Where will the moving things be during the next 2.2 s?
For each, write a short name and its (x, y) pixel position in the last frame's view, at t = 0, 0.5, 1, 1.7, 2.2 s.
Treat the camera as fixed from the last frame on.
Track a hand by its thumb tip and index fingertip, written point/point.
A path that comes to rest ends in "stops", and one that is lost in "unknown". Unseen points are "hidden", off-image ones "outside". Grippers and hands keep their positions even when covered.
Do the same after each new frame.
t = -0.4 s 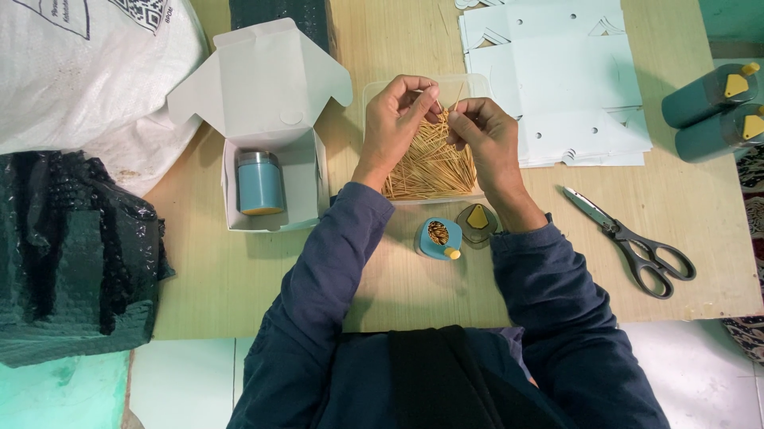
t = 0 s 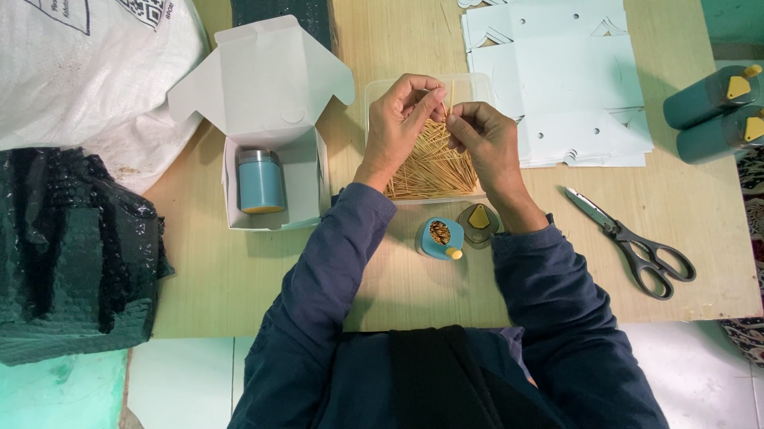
small bunch of toothpicks: (449, 105) (457, 103) (455, 100) (449, 104) (463, 97)
left hand: (443, 94)/(441, 92) (424, 126)/(424, 119) (440, 98)/(441, 79) (448, 105)/(450, 95) (450, 141)/(448, 139)
right hand: (448, 117)/(447, 120) (457, 112)/(455, 115) (455, 109)/(454, 114) (450, 114)/(448, 118) (467, 104)/(462, 108)

